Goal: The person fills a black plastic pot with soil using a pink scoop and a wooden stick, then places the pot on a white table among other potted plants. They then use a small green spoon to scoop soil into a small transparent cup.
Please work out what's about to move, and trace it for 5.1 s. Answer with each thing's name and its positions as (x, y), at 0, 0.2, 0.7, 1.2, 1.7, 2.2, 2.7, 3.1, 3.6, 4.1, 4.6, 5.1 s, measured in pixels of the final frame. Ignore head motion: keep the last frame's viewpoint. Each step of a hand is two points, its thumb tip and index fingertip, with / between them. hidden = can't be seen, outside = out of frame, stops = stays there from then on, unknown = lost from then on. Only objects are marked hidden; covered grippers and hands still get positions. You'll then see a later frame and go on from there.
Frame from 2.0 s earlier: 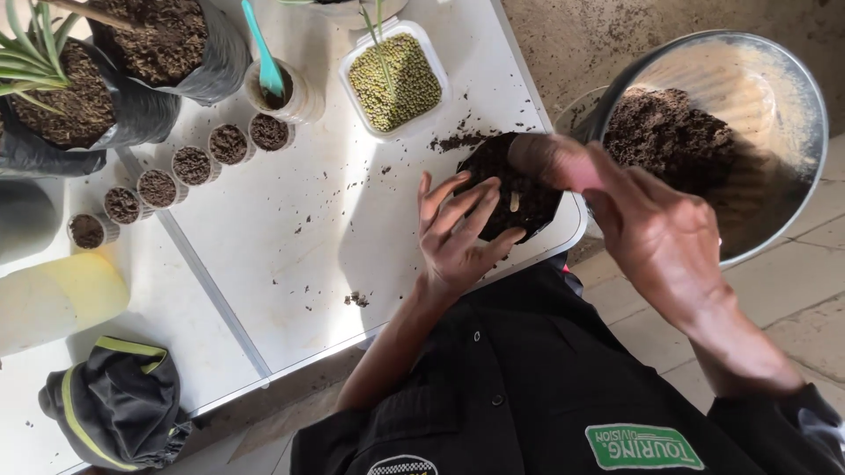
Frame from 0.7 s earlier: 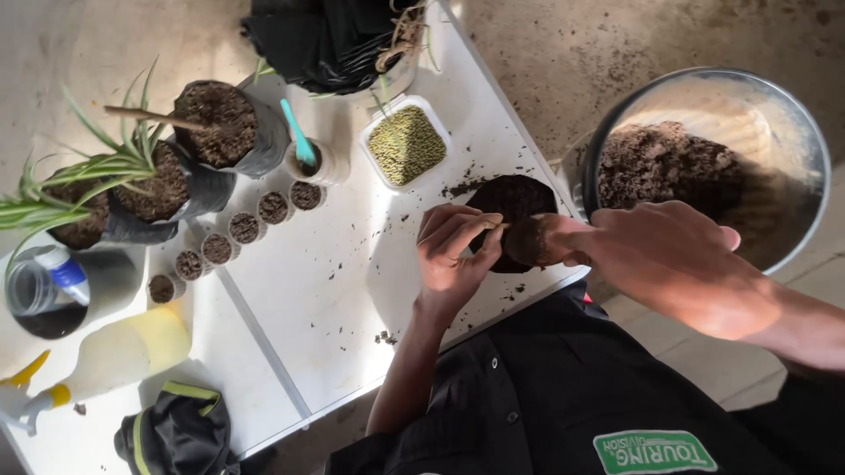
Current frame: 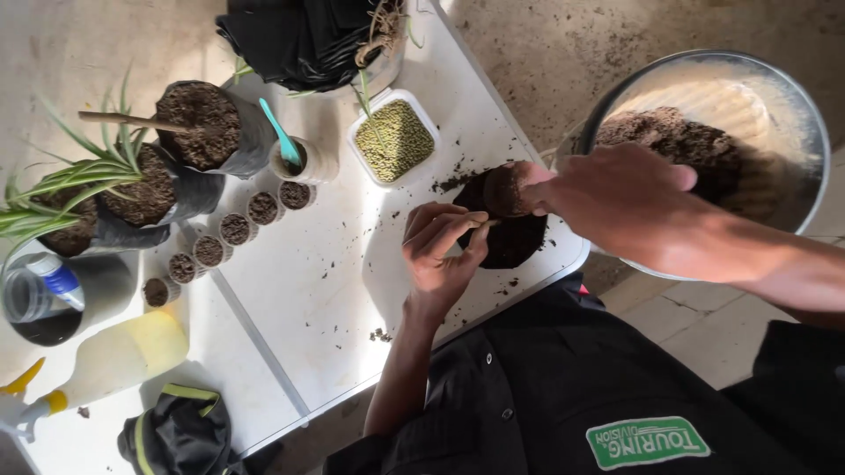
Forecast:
pink scoop: (531, 186) (512, 195) (544, 194) (544, 216) (520, 250) (558, 214) (497, 189) (512, 159) (657, 159) (617, 190) (652, 185) (588, 179)
left hand: (486, 219)/(478, 218) (489, 222)/(486, 219) (488, 220)/(483, 215) (484, 217)/(481, 216) (485, 217)/(485, 213) (518, 283)/(441, 195) (446, 262)/(428, 198) (449, 235)/(437, 191) (479, 215)/(448, 185) (483, 222)/(443, 187) (468, 226)/(452, 191) (463, 233)/(447, 196)
right hand: (529, 177)/(547, 215) (503, 182)/(575, 215) (581, 218)/(543, 210) (568, 230)/(566, 216) (550, 256)/(521, 263) (583, 219)/(558, 219) (512, 167)/(515, 183) (541, 166)/(529, 154) (667, 183)/(672, 158) (617, 197)/(608, 183) (660, 202)/(654, 170) (616, 192)/(594, 160)

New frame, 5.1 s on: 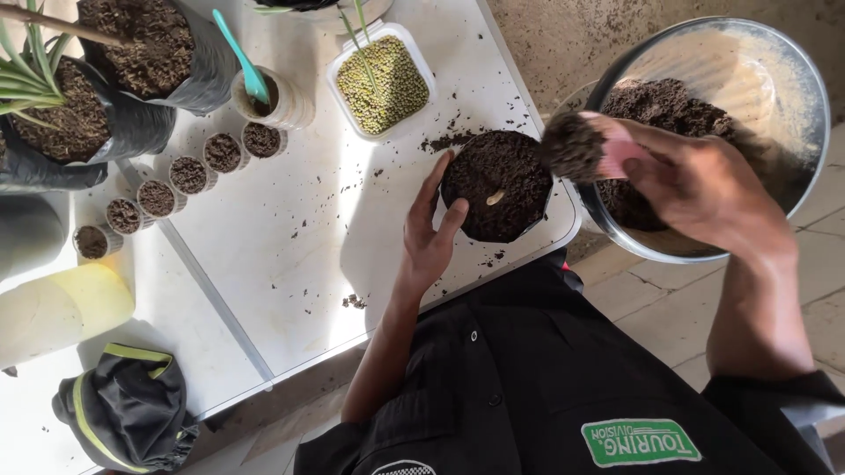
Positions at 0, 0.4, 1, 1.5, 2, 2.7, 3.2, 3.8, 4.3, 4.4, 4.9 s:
pink scoop: (605, 148) (532, 148) (581, 180) (541, 226) (580, 200) (502, 157) (482, 169) (552, 175) (535, 244) (504, 229) (491, 241)
left hand: (463, 198)/(446, 154) (476, 191)/(470, 148) (480, 194)/(446, 145) (464, 191)/(456, 146) (481, 177)/(467, 141) (421, 175)/(465, 135) (431, 178)/(469, 133) (485, 183)/(465, 136) (418, 181)/(462, 139) (410, 182)/(462, 139) (401, 191)/(460, 137)
right hand: (634, 165)/(614, 127) (607, 167)/(544, 140) (617, 196)/(596, 152) (597, 250)/(544, 209) (615, 223)/(561, 166) (533, 171)/(511, 177) (512, 188)/(511, 196) (574, 200)/(544, 194) (555, 264)/(523, 244) (534, 264)/(501, 225) (508, 259)/(501, 259)

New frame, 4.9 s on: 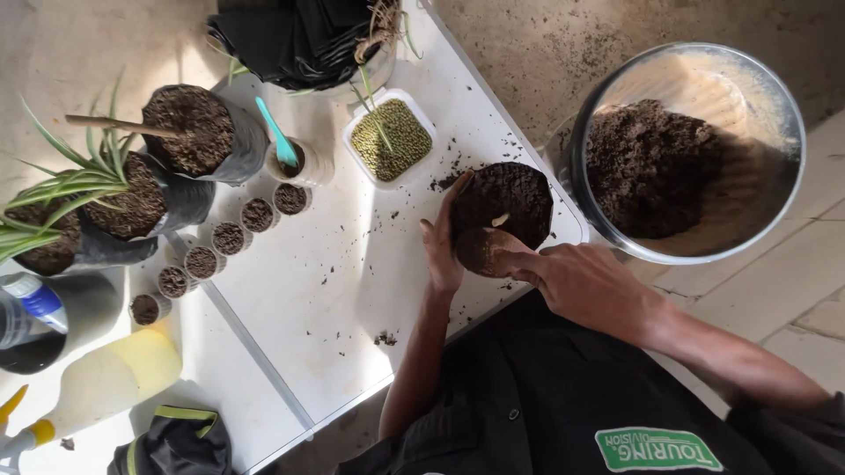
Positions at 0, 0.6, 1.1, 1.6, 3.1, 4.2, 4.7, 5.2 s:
black plastic pot with soil and stick: (502, 214) (499, 211) (495, 215) (499, 212) (420, 240) (384, 259) stops
pink scoop: (503, 255) (563, 166) (580, 147) (642, 170) (572, 225) stops
bucket of black plastic bags: (306, 40) (306, 40) (306, 40) (306, 40) (306, 40) outside outside outside
left hand: (416, 221)/(462, 169) (433, 228)/(456, 173) (523, 268)/(446, 195) (525, 248)/(452, 197) (448, 286)/(372, 245) (262, 230)/(254, 174) (277, 228)/(263, 199) (334, 161)/(246, 139)
right hand: (521, 270)/(515, 272) (577, 184)/(550, 156) (573, 184)/(537, 147) (656, 196)/(636, 178) (448, 279)/(415, 191) outside outside (472, 42)/(461, 23)

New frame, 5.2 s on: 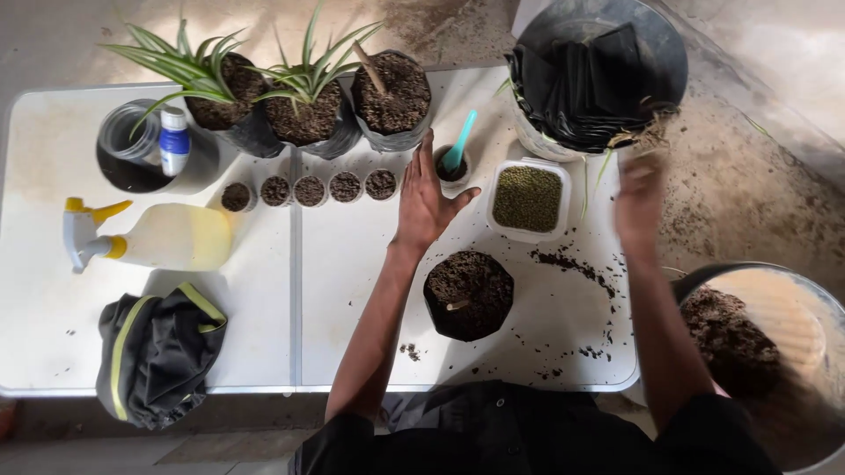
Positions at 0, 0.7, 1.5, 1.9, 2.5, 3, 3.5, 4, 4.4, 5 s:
black plastic pot with soil and stick: (469, 296) (469, 296) (469, 296) (469, 296) (474, 287) (478, 178) (480, 175) (473, 112) (472, 98) (470, 94)
white tray of green seeds: (527, 199) (573, 209) stops
stack of small transparent cups: (453, 169) (452, 200) (361, 227) (368, 227) stops
small green spoon: (461, 141) (462, 176) (363, 208) (372, 206) stops
left hand: (480, 191)/(429, 132) (468, 218)/(447, 158) (381, 246)/(342, 195) (405, 302)/(365, 254) (486, 331)/(430, 270) (492, 228)/(433, 172) (487, 269)/(461, 232) (487, 278)/(464, 229) stops
right hand: (642, 174)/(643, 155) (608, 201)/(608, 190) (433, 216)/(429, 167) (406, 212)/(395, 157) (519, 286)/(505, 252) (498, 201)/(523, 159) (456, 218)/(520, 169) (449, 163)/(518, 120) (452, 146)/(518, 103) (450, 145)/(507, 105)

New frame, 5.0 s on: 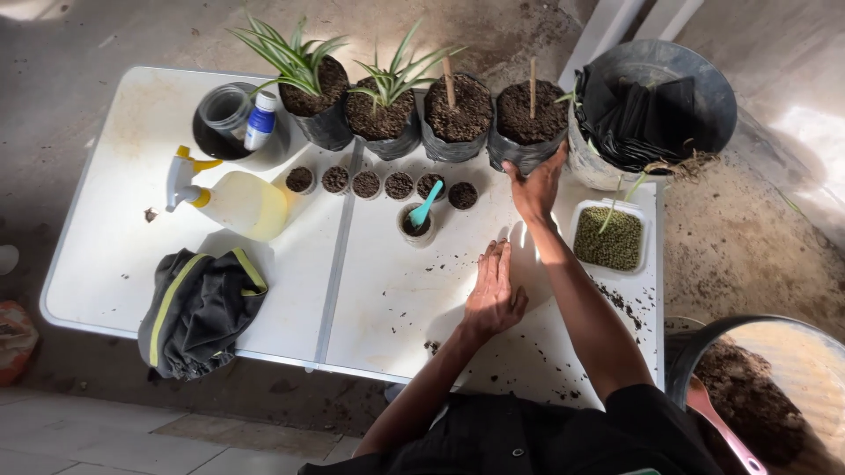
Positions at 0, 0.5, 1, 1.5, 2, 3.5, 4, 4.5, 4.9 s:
stack of small transparent cups: (417, 224) (417, 224) (435, 226) (532, 213) (532, 199) (507, 204) (508, 205) (507, 202) (505, 194)
small green spoon: (426, 203) (426, 203) (436, 198) (542, 185) (543, 171) (542, 189) hidden hidden hidden
left hand: (522, 293)/(508, 243) (457, 257)/(425, 233) (456, 244)/(416, 209) (555, 337)/(554, 293) outside/(593, 444) (523, 218)/(496, 184) (519, 217)/(496, 187) (519, 218)/(496, 186) (506, 229)/(471, 176)
right hand: (502, 164)/(560, 135) (466, 228)/(465, 193) (417, 245)/(432, 200) (509, 219)/(530, 198) (509, 215)/(533, 179) (546, 197)/(539, 183) (494, 214)/(514, 176) (492, 211)/(513, 178) (493, 204)/(515, 170)

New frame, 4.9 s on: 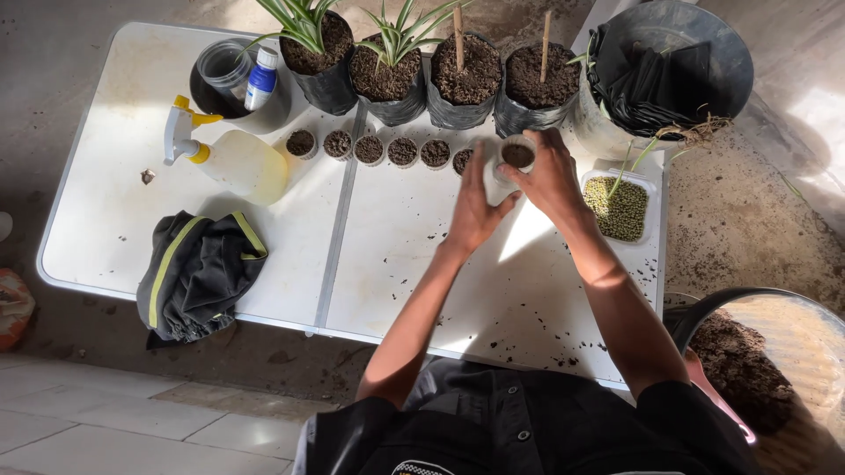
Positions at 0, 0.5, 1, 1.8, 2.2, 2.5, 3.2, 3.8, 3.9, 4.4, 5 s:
black cloth with yellow-green stripes: (199, 274) (199, 267) (341, 274) (701, 327) (698, 303) (387, 268) (594, 304) (737, 316) (732, 326) (593, 331) (600, 308)
left hand: (513, 195)/(479, 138) (245, 283)/(171, 272) (366, 296)/(323, 289) (398, 301)/(418, 275) (379, 292)/(396, 258) (346, 300)/(345, 253) (599, 243)/(610, 220) (601, 220)/(569, 188) (599, 227)/(567, 206) (593, 220)/(576, 211) (588, 236)/(579, 220)
right hand: (501, 169)/(525, 135) (428, 232)/(429, 196) (363, 325)/(368, 285) (695, 309)/(716, 322) (688, 352)/(731, 297) (401, 294)/(378, 252) (590, 316)/(590, 281) (751, 329)/(775, 283) (743, 344)/(770, 296) (604, 358)/(590, 311) (598, 276)/(611, 255)

